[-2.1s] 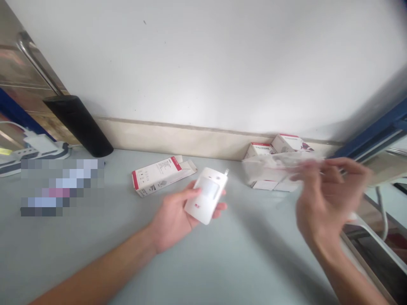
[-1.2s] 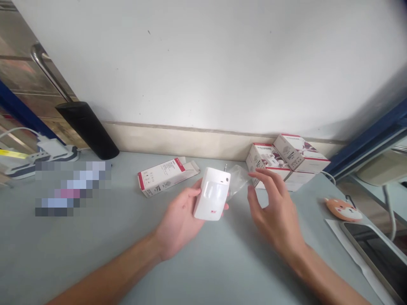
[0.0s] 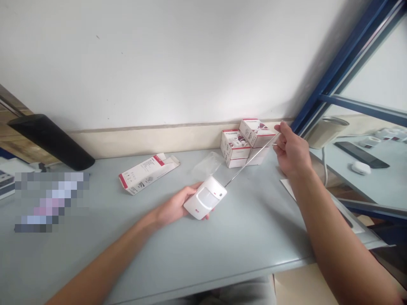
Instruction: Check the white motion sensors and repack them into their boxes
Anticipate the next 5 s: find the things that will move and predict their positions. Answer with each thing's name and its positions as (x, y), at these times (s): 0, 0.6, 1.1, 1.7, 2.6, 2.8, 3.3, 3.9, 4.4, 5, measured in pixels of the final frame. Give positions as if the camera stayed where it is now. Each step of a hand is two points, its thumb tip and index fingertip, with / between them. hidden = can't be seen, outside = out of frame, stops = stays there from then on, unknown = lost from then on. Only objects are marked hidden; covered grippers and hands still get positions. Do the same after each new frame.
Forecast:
white motion sensor: (205, 197) (204, 199) (203, 200) (198, 198) (191, 187) (179, 177) (193, 189) (195, 190) (189, 183) (192, 185)
clear plastic bag: (207, 166) (207, 166) (207, 166) (207, 166) (207, 166) (207, 166) (205, 161) (205, 158) stops
left hand: (199, 190)/(215, 188) (198, 189)/(215, 188) (195, 192)/(214, 189) (191, 190)/(209, 185) (183, 181)/(198, 180) (172, 174)/(181, 166) (188, 184)/(200, 180) (189, 184)/(201, 177) (182, 179)/(191, 168) (184, 181)/(196, 172)
right hand: (281, 121)/(275, 128) (279, 121)/(285, 141) (283, 123)/(282, 135) (282, 126)/(280, 135) (213, 173)/(209, 171) (206, 176)/(211, 165) (210, 169)/(211, 173) (210, 165)/(214, 171) (209, 169)/(209, 172) (210, 169)/(208, 170)

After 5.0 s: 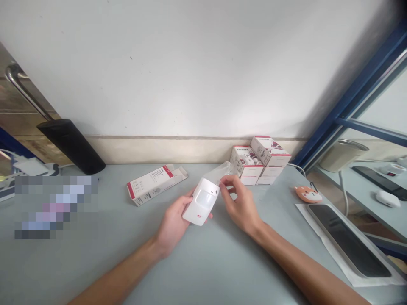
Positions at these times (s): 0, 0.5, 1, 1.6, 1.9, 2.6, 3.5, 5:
white motion sensor: (202, 201) (203, 204) (198, 198) (204, 206) (204, 205) (204, 202) (200, 197) (208, 191)
clear plastic bag: (219, 174) (226, 167) (228, 166) (214, 184) (213, 183) (208, 177) (205, 184) (211, 177)
left hand: (195, 196)/(206, 187) (196, 194)/(202, 178) (192, 190)/(196, 175) (194, 196)/(213, 195) (196, 196)/(210, 186) (198, 192)/(202, 181) (201, 192)/(193, 177) (200, 195)/(202, 185)
right hand: (222, 186)/(220, 186) (223, 188)/(218, 188) (221, 193)/(216, 191) (223, 186)/(223, 188) (226, 184)/(226, 188) (222, 191)/(221, 191) (218, 191)/(216, 193) (213, 199)/(209, 190)

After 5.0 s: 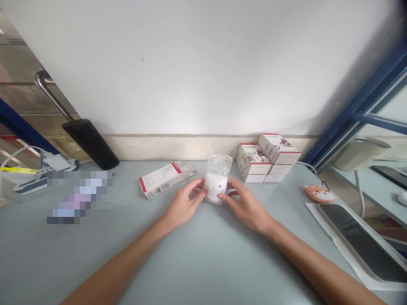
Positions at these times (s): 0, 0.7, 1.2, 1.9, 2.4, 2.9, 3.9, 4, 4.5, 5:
white motion sensor: (216, 186) (214, 185) (213, 184) (209, 186) (203, 181) (203, 183) (210, 181) (210, 181) (205, 182) (203, 182)
clear plastic bag: (218, 173) (217, 176) (214, 179) (209, 183) (203, 180) (204, 183) (210, 181) (210, 181) (205, 181) (203, 182)
left hand: (207, 190)/(209, 180) (210, 198)/(208, 172) (211, 199)/(208, 177) (216, 200)/(211, 187) (197, 178)/(202, 176) (196, 178)/(202, 178) (201, 181)/(205, 181) (202, 181)/(207, 180) (199, 180)/(205, 176) (197, 179)/(202, 176)
right hand: (220, 194)/(217, 186) (219, 197)/(218, 192) (220, 201)/(221, 197) (219, 202)/(216, 194) (228, 182)/(230, 183) (226, 185)/(226, 192) (236, 189)/(233, 182) (238, 189)/(233, 184) (232, 193)/(223, 189) (229, 201)/(223, 195)

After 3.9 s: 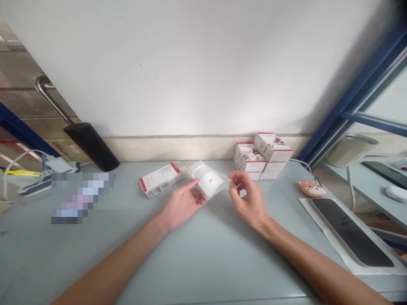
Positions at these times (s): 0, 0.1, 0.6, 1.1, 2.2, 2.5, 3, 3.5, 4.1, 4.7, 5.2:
white motion sensor: (207, 180) (207, 179) (203, 181) (200, 181) (199, 179) (194, 177) (195, 179) (209, 184) (210, 197) (209, 195) (208, 202)
clear plastic bag: (207, 180) (207, 179) (203, 180) (201, 181) (200, 180) (196, 179) (197, 180) (210, 186) (212, 197) (211, 196) (209, 201)
left hand: (199, 180)/(203, 180) (199, 180)/(204, 179) (197, 179)/(203, 175) (195, 177)/(200, 175) (197, 178)/(196, 169) (195, 177)/(193, 168) (195, 179)/(191, 169) (208, 193)/(205, 184) (203, 202)/(213, 184) (203, 204)/(213, 185) (213, 198)/(212, 188)
right hand: (232, 186)/(229, 180) (233, 186)/(229, 181) (227, 190)/(219, 186) (226, 198)/(220, 192) (211, 201)/(210, 198) (216, 190)/(220, 192) (232, 178)/(235, 184) (218, 194)/(219, 188) (220, 189)/(221, 193) (220, 187)/(221, 192) (224, 187)/(226, 194)

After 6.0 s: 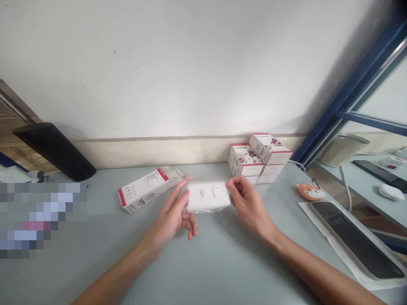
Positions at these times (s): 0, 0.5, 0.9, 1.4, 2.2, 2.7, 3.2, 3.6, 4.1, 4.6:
white motion sensor: (208, 196) (209, 194) (203, 204) (196, 234) (226, 175) (219, 188) (222, 189) (210, 192) (208, 188) (207, 188)
clear plastic bag: (208, 197) (209, 194) (204, 204) (196, 234) (225, 173) (219, 186) (221, 185) (207, 187) stops
open red and white carton: (148, 189) (148, 189) (148, 189) (148, 189) (182, 194) (198, 220) (211, 232) (209, 228) (211, 227) (203, 215)
left hand: (192, 189)/(190, 179) (201, 203)/(201, 187) (180, 186)/(194, 229) (188, 191)/(179, 232) (191, 201)/(191, 177) (206, 224)/(198, 186) (219, 251)/(212, 196) (225, 239)/(218, 216) (225, 238)/(214, 215) (218, 225)/(196, 202)
right hand: (229, 182)/(229, 190) (232, 181)/(231, 178) (229, 199)/(225, 192) (204, 274)/(194, 209) (220, 198)/(225, 170) (216, 222)/(227, 188) (224, 212)/(229, 183) (219, 225)/(219, 191) (220, 217)/(218, 200) (219, 214)/(220, 191)

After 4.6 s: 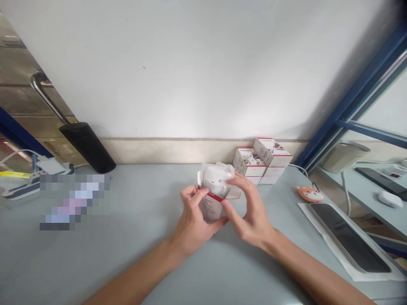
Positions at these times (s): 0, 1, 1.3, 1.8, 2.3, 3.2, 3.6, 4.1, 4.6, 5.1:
white motion sensor: (216, 181) (218, 198) (215, 195) (214, 195) (213, 195) (213, 195) (213, 195) (213, 195) hidden hidden
clear plastic bag: (216, 179) (218, 197) (215, 194) (214, 194) (213, 195) (213, 195) (213, 195) (213, 195) hidden hidden
open red and white carton: (212, 205) (219, 212) (216, 207) (216, 207) (214, 208) (215, 206) (217, 205) (216, 205) (212, 212) (215, 208)
small clear accessory packet: hidden hidden hidden (274, 170) (228, 182) hidden hidden hidden hidden hidden
small white packet: hidden hidden hidden hidden hidden hidden hidden (217, 171) (208, 197) (216, 194)
left hand: (224, 214)/(207, 192) (216, 211)/(215, 207) (214, 207)/(212, 205) (212, 204)/(204, 188) (212, 210)/(203, 191) (210, 207)/(201, 189) (210, 206)/(202, 189) (214, 210)/(204, 192) (214, 210)/(200, 193) (211, 204)/(213, 189)
right hand: (226, 203)/(227, 183) (252, 173)/(248, 165) (259, 167)/(256, 155) (261, 167)/(257, 166) (222, 190)/(222, 187) (231, 179)/(231, 174) (249, 165)/(247, 156) (228, 174)/(222, 169) (219, 192)/(208, 201) (239, 177)/(234, 183)

